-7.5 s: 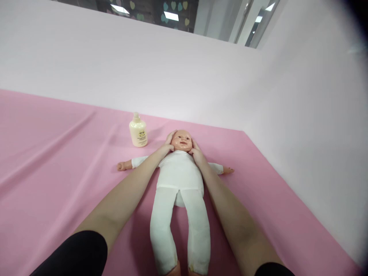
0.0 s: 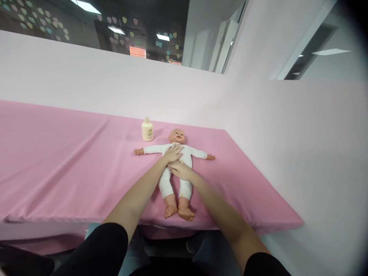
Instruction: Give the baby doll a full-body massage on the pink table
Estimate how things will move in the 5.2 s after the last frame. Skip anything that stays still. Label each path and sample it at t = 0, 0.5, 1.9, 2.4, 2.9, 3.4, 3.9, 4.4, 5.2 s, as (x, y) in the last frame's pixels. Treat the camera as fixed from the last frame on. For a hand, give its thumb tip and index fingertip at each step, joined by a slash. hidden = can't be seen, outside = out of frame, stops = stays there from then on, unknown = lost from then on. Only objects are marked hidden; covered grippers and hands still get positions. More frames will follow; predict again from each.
right hand: (169, 169)/(164, 167) (171, 170)/(165, 168) (179, 169)/(172, 167) (185, 165)/(180, 163) (181, 167)/(176, 160) (180, 167)/(177, 159) (175, 161)/(169, 155) (172, 152)/(171, 145) (173, 165)/(169, 163)

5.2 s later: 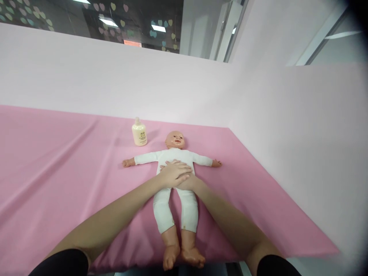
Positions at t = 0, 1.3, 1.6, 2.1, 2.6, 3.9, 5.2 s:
left hand: (189, 176)/(194, 172) (179, 173)/(185, 172) (177, 167)/(182, 167) (175, 163)/(178, 155) (174, 162)/(178, 155) (175, 163)/(180, 156) (178, 175)/(184, 168)
right hand: (171, 177)/(165, 175) (176, 163)/(170, 158) (179, 162)/(180, 153) (173, 170)/(173, 157) (176, 167)/(178, 179) (179, 164)/(184, 155) (170, 174)/(162, 164)

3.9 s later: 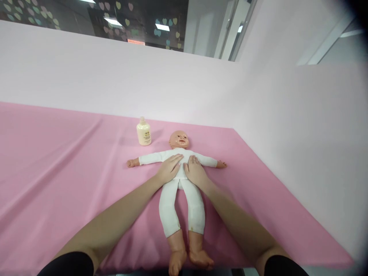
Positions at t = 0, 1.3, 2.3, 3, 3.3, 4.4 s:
left hand: (180, 163)/(185, 157) (183, 176)/(189, 169) (180, 165)/(185, 157) (180, 167)/(182, 155) (184, 174)/(189, 168) (173, 159)/(171, 151)
right hand: (184, 164)/(189, 156) (175, 175)/(167, 165) (175, 176)/(168, 172) (179, 171)/(174, 166) (177, 168)/(170, 161) (189, 160)/(192, 153)

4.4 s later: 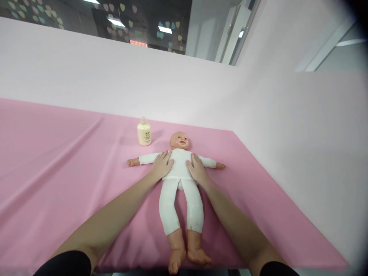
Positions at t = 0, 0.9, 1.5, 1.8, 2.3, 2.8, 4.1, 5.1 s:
right hand: (188, 161)/(191, 154) (197, 159)/(197, 155) (182, 164)/(181, 154) (174, 174)/(167, 171) (183, 163)/(186, 173) (179, 169)/(171, 163) (182, 163)/(186, 156) (176, 174)/(171, 174)

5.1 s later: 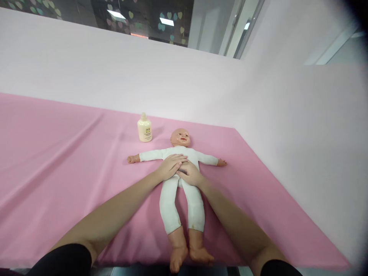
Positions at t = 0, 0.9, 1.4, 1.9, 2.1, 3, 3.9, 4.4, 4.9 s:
left hand: (181, 162)/(189, 160) (178, 159)/(179, 151) (183, 167)/(187, 169) (172, 156)/(172, 149) (170, 155)/(170, 149) (171, 156)/(170, 149) (175, 158)/(172, 150) (200, 196)/(196, 172) (206, 229)/(209, 208)
right hand: (177, 171)/(172, 172) (186, 159)/(182, 165) (182, 159)/(178, 152) (193, 155)/(193, 150) (181, 164)/(186, 153) (161, 202)/(156, 195) (187, 159)/(182, 151) (190, 158)/(188, 149) (190, 158)/(188, 149)

